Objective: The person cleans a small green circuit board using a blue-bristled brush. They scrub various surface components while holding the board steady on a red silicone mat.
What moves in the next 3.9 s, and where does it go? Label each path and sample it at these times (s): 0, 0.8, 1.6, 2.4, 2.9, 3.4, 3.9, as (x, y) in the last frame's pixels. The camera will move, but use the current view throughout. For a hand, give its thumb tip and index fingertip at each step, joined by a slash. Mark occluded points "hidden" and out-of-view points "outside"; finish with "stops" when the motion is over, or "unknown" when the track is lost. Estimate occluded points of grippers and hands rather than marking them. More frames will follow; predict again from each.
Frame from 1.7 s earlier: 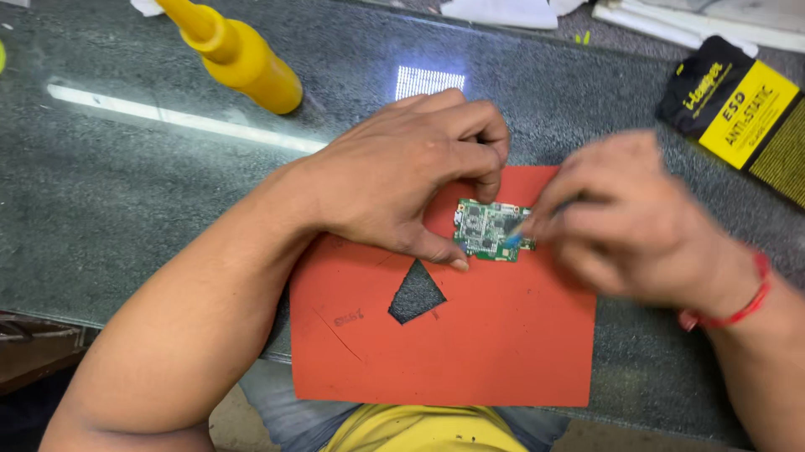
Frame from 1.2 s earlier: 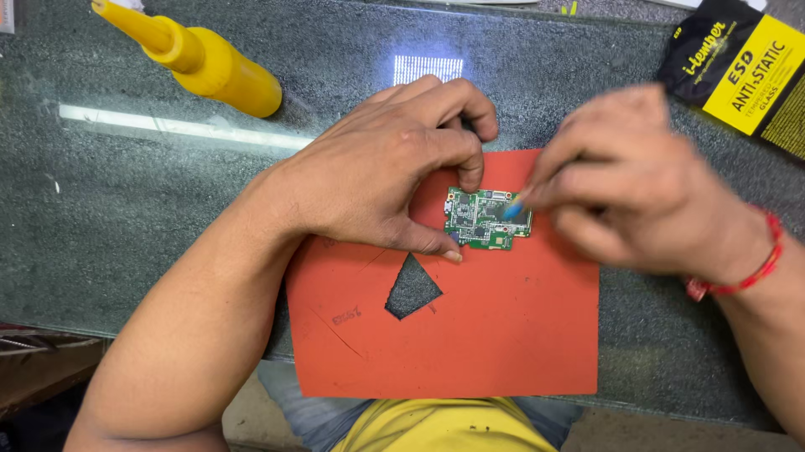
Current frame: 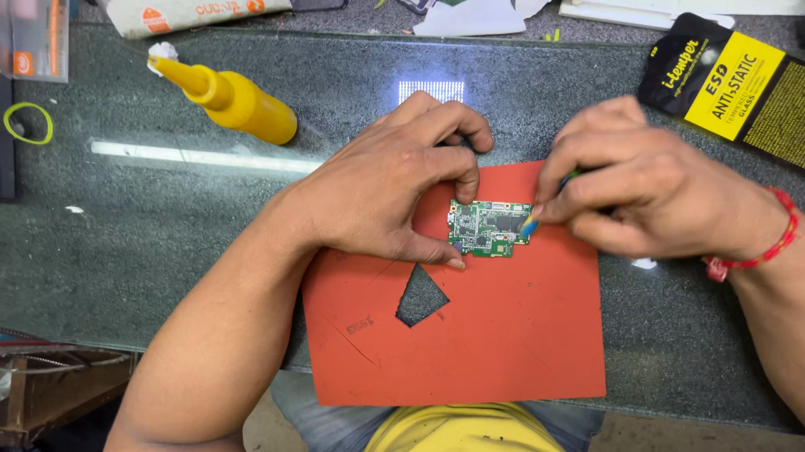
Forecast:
blue-bristled brush: (540, 213) (519, 213) (517, 222) (512, 202) (501, 204) (486, 236) (502, 229)
left hand: (451, 269)/(453, 199) (455, 267)/(463, 195) (457, 267)/(467, 196) (451, 273)/(459, 200) (456, 271)/(481, 186) (452, 277)/(497, 163) (453, 272)/(490, 175)
right hand: (572, 221)/(558, 224) (552, 219)/(530, 227) (542, 236)/(536, 241) (538, 216)/(514, 216) (528, 211)/(504, 220) (525, 242)/(500, 254) (528, 238)/(512, 246)

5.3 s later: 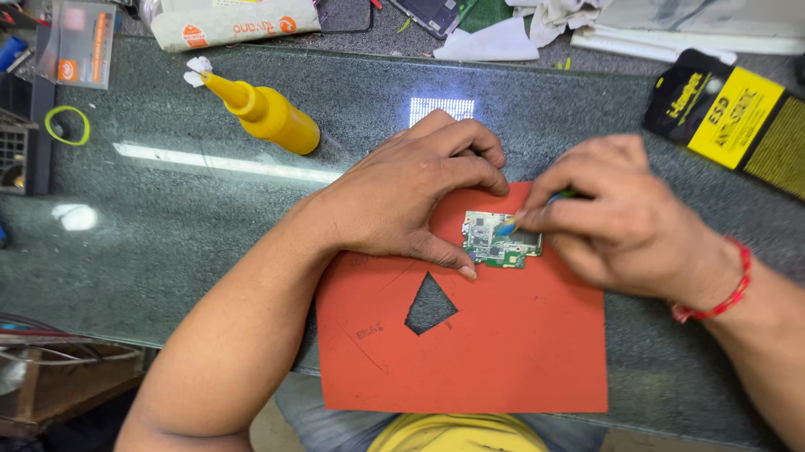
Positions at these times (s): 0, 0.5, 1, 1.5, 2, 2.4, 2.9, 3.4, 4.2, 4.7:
small green circuit board: (501, 240) (503, 237) (499, 241) (508, 251) (499, 255) (500, 254) (502, 256) (500, 257) stops
blue-bristled brush: (522, 220) (522, 209) (526, 213) (536, 212) (538, 255) (523, 248) (533, 239) (526, 253) (514, 274) (521, 253)
left hand: (464, 280)/(497, 193) (462, 279)/(497, 210) (461, 280)/(490, 203) (462, 279)/(477, 220) (458, 279)/(473, 224) (456, 280)/(467, 226) (457, 285)/(450, 225) (458, 287)/(469, 226) stops
right hand: (550, 229)/(533, 233) (553, 220)/(531, 223) (546, 227)/(533, 223) (558, 222)/(546, 224) (556, 269)/(545, 270) (550, 260)/(542, 266) (557, 249)/(545, 248) (552, 269)/(543, 268) (531, 287)/(520, 286) (545, 263)/(533, 264)

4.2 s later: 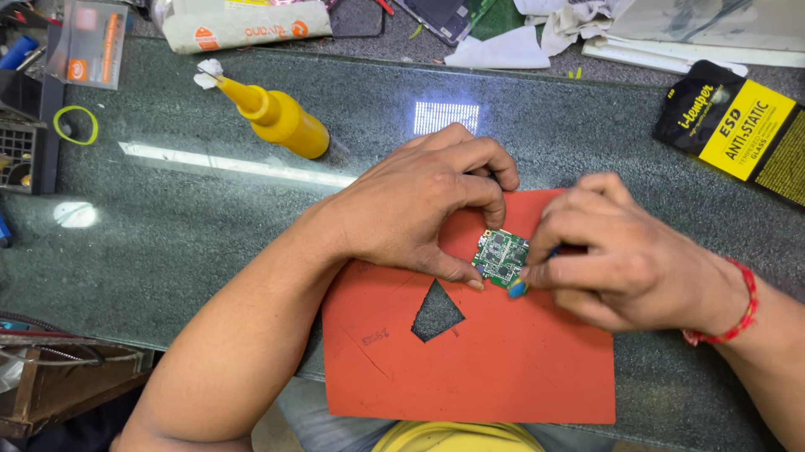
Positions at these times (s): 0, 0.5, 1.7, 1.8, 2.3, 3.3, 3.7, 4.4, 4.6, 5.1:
small green circuit board: (508, 261) (510, 261) (516, 315) (517, 316) (521, 307) (529, 357) (528, 356) (518, 363) stops
blue-bristled brush: (528, 276) (535, 254) (523, 280) (526, 277) (563, 287) (564, 346) (564, 347) (558, 329) (561, 306) (566, 310)
left hand: (470, 290)/(482, 229) (470, 291)/(481, 226) (506, 372)/(470, 300) (502, 376)/(477, 308) (512, 377)/(504, 307) (516, 384)/(495, 338) (511, 374)/(493, 336) (506, 383)/(489, 338) stops
right hand: (545, 289)/(534, 288) (559, 265)/(548, 266) (547, 291)/(530, 294) (551, 289)/(533, 290) (587, 312)/(556, 294) (567, 378)/(564, 349) (557, 377)/(555, 346) (598, 347)/(566, 326) (603, 323)/(568, 305) (584, 319)/(578, 312)

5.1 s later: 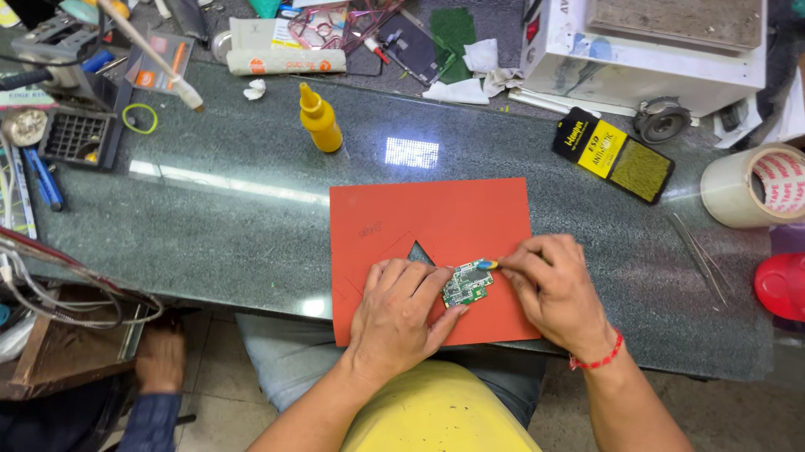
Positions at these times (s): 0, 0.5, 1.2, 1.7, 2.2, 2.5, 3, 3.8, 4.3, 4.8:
blue-bristled brush: (499, 265) (498, 263) (496, 271) (498, 274) (479, 282) (476, 268) (483, 277) (484, 277) (471, 276) (473, 285)
left hand: (459, 312)/(447, 272) (456, 314)/(449, 266) (458, 318)/(449, 273) (456, 322)/(447, 282) (454, 361)/(442, 336) (447, 375)/(436, 355) (433, 377)/(425, 367) (450, 322)/(430, 296) (457, 309)/(445, 265) (455, 310)/(441, 267)
right hand: (511, 272)/(506, 263) (519, 271)/(496, 258) (507, 278)/(492, 270) (511, 280)/(495, 273) (489, 292)/(472, 283) (488, 278)/(471, 269) (491, 285)/(479, 278) (492, 285)/(480, 279) (489, 289)/(468, 278) (493, 297)/(468, 288)

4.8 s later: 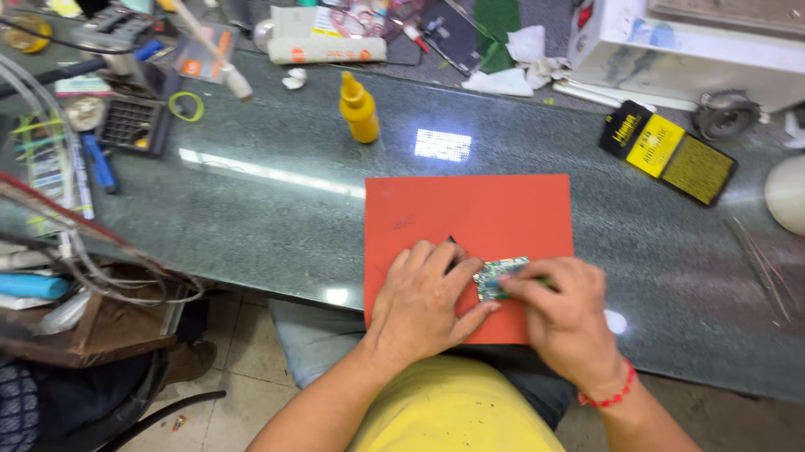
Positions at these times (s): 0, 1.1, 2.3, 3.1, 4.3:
blue-bristled brush: (511, 284) (511, 271) (523, 285) (508, 286) (528, 264)
left hand: (492, 309)/(480, 263) (476, 315)/(459, 276) (486, 312)/(474, 265) (480, 316)/(468, 269) (480, 322)/(464, 276)
right hand: (532, 298)/(506, 286) (511, 250)/(491, 242) (535, 297)/(515, 288) (523, 303)/(506, 286) (543, 276)/(531, 262)

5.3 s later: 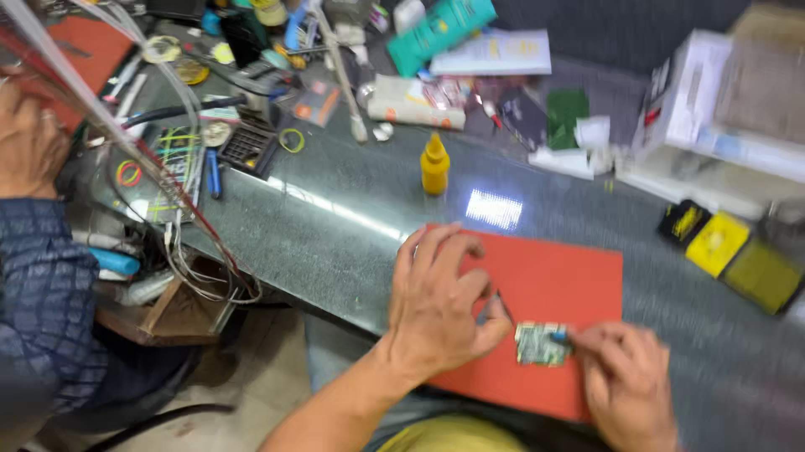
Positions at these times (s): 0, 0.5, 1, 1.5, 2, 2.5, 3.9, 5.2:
blue-bristled brush: (572, 339) (575, 332) (561, 342) (563, 336) (560, 337) (549, 337) (553, 345) (575, 328)
left hand: (482, 298)/(474, 286) (534, 357)/(526, 311) (533, 356)/(530, 312) (532, 359)/(526, 316) (530, 355)/(522, 308) (535, 363)/(530, 314) stops
right hand: (576, 347)/(572, 335) (582, 357)/(560, 330) (571, 357)/(555, 344) (582, 352)/(564, 334) (567, 350)/(554, 335) (568, 354)/(554, 334) (581, 359)/(560, 341) (592, 340)/(574, 321)

